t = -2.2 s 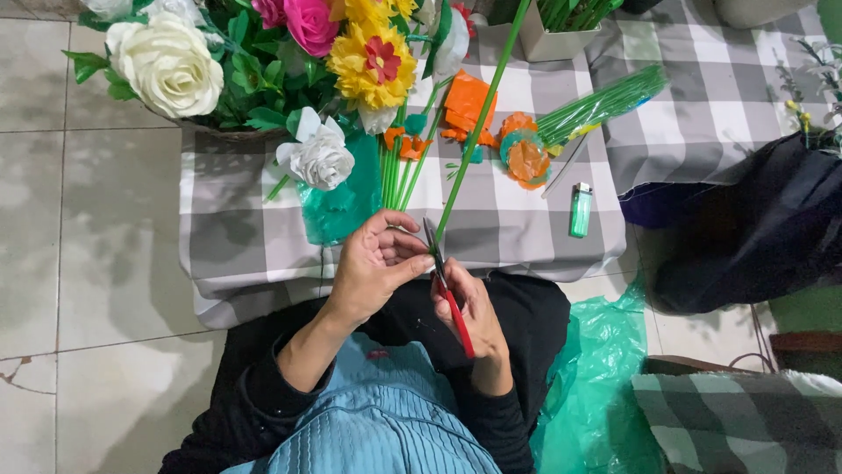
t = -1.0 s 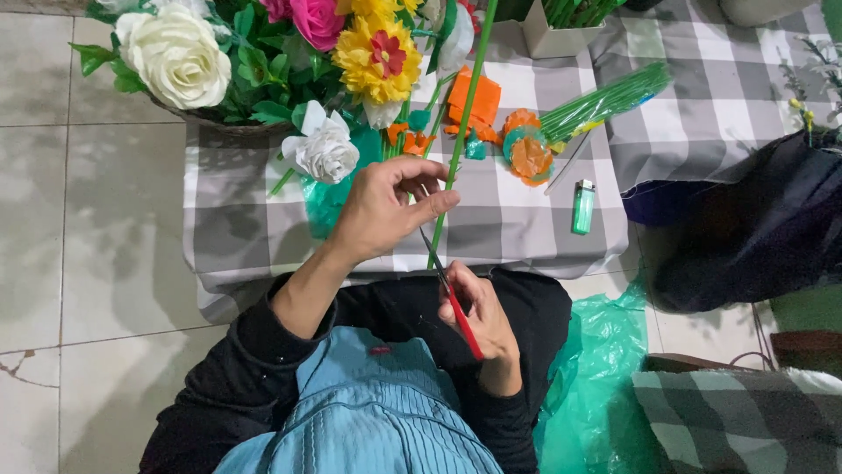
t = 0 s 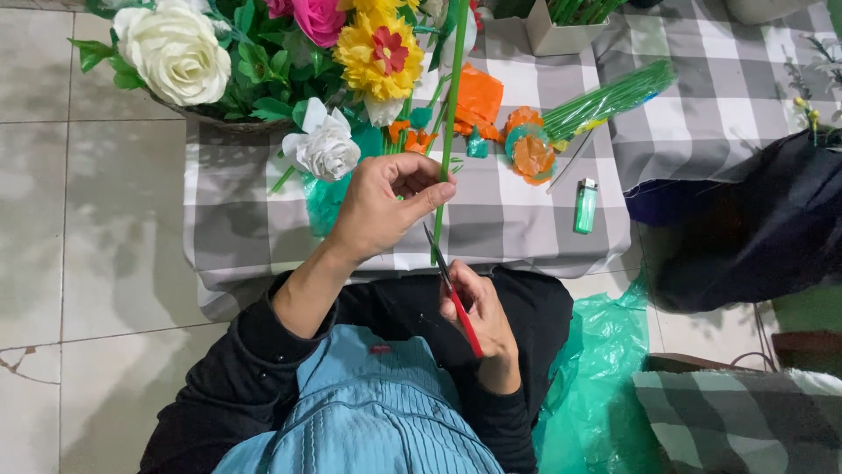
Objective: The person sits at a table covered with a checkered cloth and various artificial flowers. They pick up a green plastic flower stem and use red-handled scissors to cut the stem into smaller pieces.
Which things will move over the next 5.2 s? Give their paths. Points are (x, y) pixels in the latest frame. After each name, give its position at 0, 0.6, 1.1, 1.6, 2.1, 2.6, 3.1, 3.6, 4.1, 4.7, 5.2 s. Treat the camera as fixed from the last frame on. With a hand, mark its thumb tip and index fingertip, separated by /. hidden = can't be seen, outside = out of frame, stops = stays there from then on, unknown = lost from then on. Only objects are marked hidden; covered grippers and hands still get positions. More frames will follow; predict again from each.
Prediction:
green plastic flower stem: (450, 129) (443, 129) (432, 128) (424, 128) (421, 128) (413, 128) stops
left hand: (456, 188)/(451, 186) (454, 187)/(448, 185) (450, 184)/(446, 181) (448, 180)/(444, 175) (446, 179)/(441, 173) (442, 178)/(438, 173) (440, 179)/(437, 176) (438, 177)/(436, 174) (441, 177)/(435, 174) (446, 186)/(441, 183) (446, 186)/(440, 183)

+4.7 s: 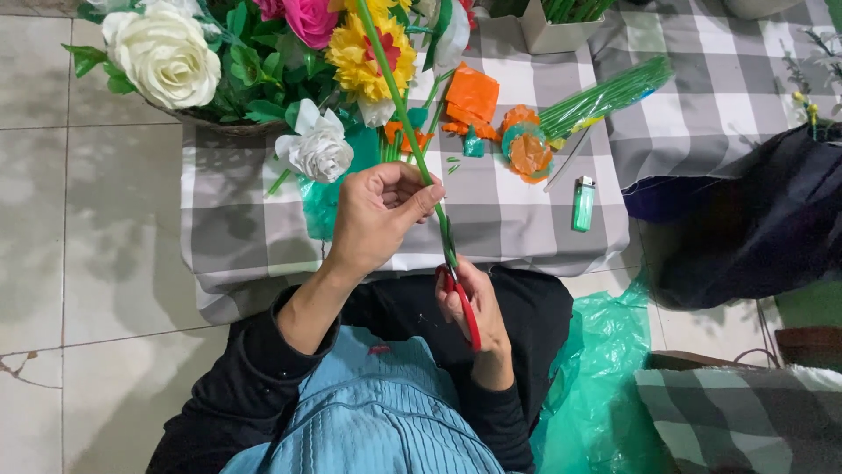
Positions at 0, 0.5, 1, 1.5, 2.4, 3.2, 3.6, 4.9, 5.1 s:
red-handled scissors: (453, 275) (452, 274) (452, 274) (453, 274) (515, 271) (485, 269) (496, 248) (500, 251) (509, 255)
green plastic flower stem: (409, 132) (407, 132) (407, 132) (407, 132) (423, 143) (423, 150) (421, 152) (388, 150) (392, 153)
left hand: (442, 187)/(436, 184) (441, 187)/(436, 184) (441, 187)/(436, 184) (440, 186)/(435, 183) (447, 199)/(442, 197) (444, 207)/(438, 205) (446, 211)/(441, 208) (454, 227)/(451, 220) (454, 230)/(454, 223)
right hand: (442, 292)/(436, 292) (443, 292)/(438, 294) (444, 293)/(437, 296) (442, 295)/(439, 300) (461, 277)/(487, 261) (445, 272)/(466, 256) (450, 270)/(468, 250) (455, 254)/(477, 241) (459, 259)/(481, 247)

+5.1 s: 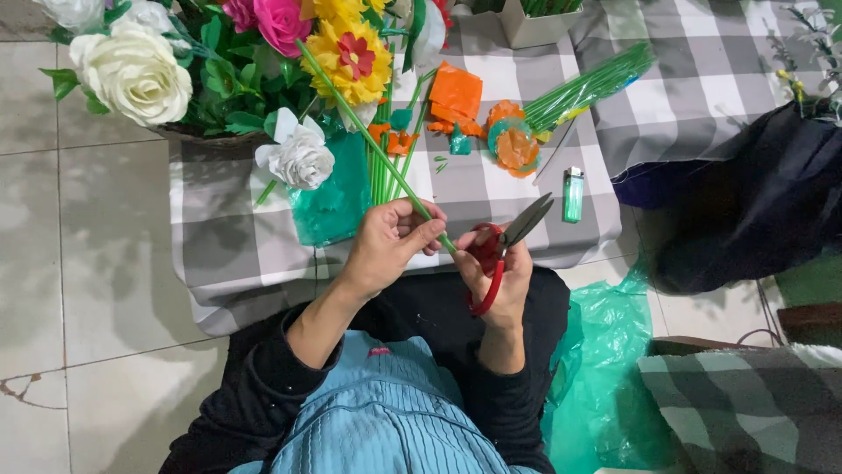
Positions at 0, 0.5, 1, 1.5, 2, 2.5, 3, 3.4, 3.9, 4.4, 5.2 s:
red-handled scissors: (501, 246) (502, 249) (502, 248) (504, 232) (509, 234) (502, 229) (490, 245) (501, 227) (504, 246) (520, 256) (520, 221)
green plastic flower stem: (379, 151) (390, 149) (405, 126) (398, 128) (394, 128) (404, 120) (407, 125) (416, 127) (392, 141) (438, 140) (431, 158)
left hand: (445, 223)/(445, 217) (449, 221)/(451, 215) (455, 212)/(458, 203) (449, 207)/(450, 195) (451, 208)/(454, 196) (451, 209)/(455, 197) (449, 211)/(452, 199) (454, 215)/(456, 202) (449, 210)/(452, 193) (463, 234)/(476, 207) (457, 229)/(430, 157)
right hand: (452, 252)/(474, 239) (456, 254)/(476, 238) (458, 240)/(479, 236) (451, 236)/(474, 226) (456, 234)/(480, 225) (452, 237)/(474, 225) (448, 237)/(473, 228) (453, 238)/(480, 217) (454, 235)/(484, 228) (468, 247)/(499, 241) (469, 227)/(492, 219)

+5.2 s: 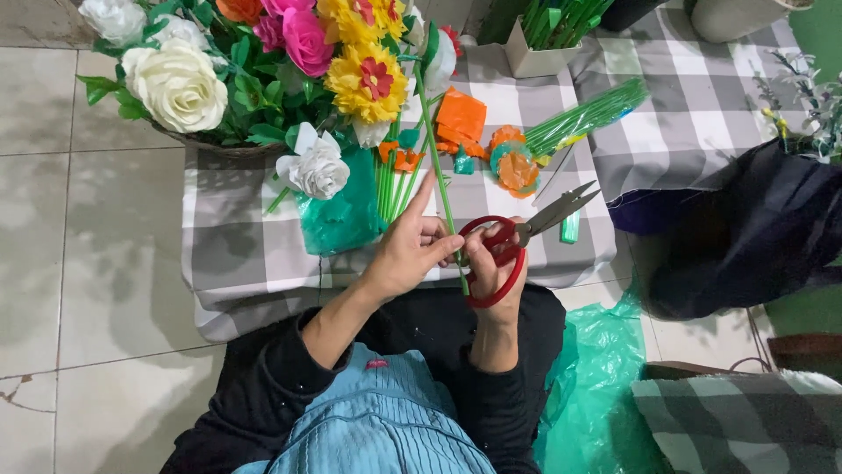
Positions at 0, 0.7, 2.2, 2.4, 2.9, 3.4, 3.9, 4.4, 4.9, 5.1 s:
red-handled scissors: (520, 236) (509, 230) (506, 246) (503, 236) (501, 226) (495, 221) (498, 232) (508, 238) (537, 253) (538, 255)
green plastic flower stem: (437, 172) (439, 189) (429, 198) (431, 196) (427, 194) (427, 183) (422, 194) (428, 191) (439, 189) (442, 185)
left hand: (459, 241)/(436, 173) (462, 239)/(468, 229) (461, 258)/(458, 257) (460, 255)/(457, 257) (457, 251)/(455, 249) (452, 248)/(452, 240) (433, 239)/(440, 215) (443, 236)/(444, 210) (458, 232)/(457, 208) (464, 235)/(461, 209)
right hand: (471, 239)/(493, 233) (462, 236)/(480, 232) (453, 259)/(478, 245) (455, 257)/(474, 245) (454, 249)/(469, 236) (450, 239)/(464, 228) (448, 245)/(470, 232) (465, 247)/(480, 237) (496, 257)/(508, 250) (497, 260)/(510, 252)

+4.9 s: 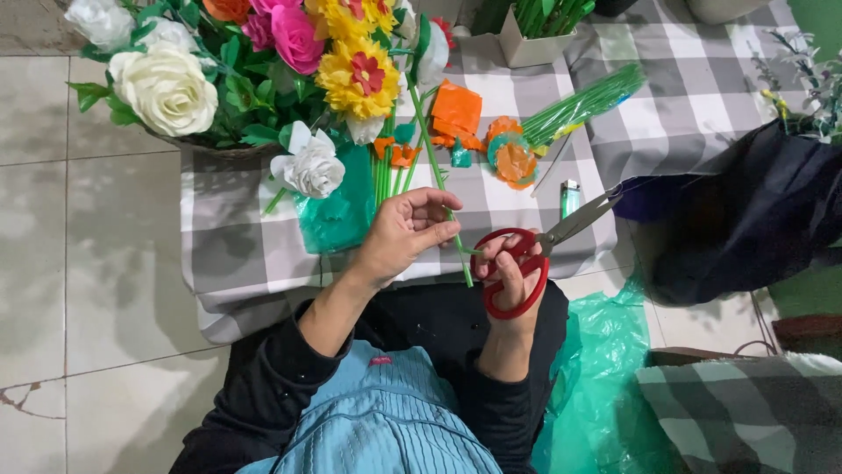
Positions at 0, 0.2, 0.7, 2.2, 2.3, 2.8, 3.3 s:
red-handled scissors: (541, 245) (542, 247) (538, 255) (586, 266) (619, 275) (607, 295) (561, 239)
green plastic flower stem: (441, 184) (443, 180) (473, 186) (494, 183) (504, 156) (479, 260) (481, 256)
left hand: (461, 227)/(459, 202) (467, 230)/(464, 203) (486, 242)/(490, 215) (478, 231)/(483, 190) (486, 245)/(500, 215) (557, 308)/(558, 262) (479, 257)/(482, 252)
right hand: (500, 251)/(512, 243) (501, 253)/(514, 245) (483, 259)/(509, 252) (538, 263)/(565, 256) (561, 269)/(593, 265) (550, 289)/(587, 279) (505, 237)/(541, 222)

